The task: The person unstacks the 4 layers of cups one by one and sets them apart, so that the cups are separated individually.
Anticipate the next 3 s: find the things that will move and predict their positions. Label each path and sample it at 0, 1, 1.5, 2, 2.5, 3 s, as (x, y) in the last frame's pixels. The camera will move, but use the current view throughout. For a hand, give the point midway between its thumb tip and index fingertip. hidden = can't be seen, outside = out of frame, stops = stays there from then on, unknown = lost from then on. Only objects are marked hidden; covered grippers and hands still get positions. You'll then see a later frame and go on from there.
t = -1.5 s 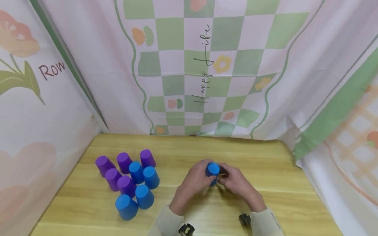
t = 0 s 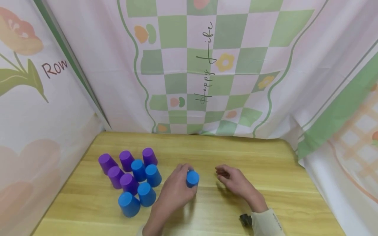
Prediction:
blue plastic cup: (192, 180) (168, 202) (157, 215) (146, 217) stops
left hand: (203, 179) (179, 201) (167, 214) (158, 217) stops

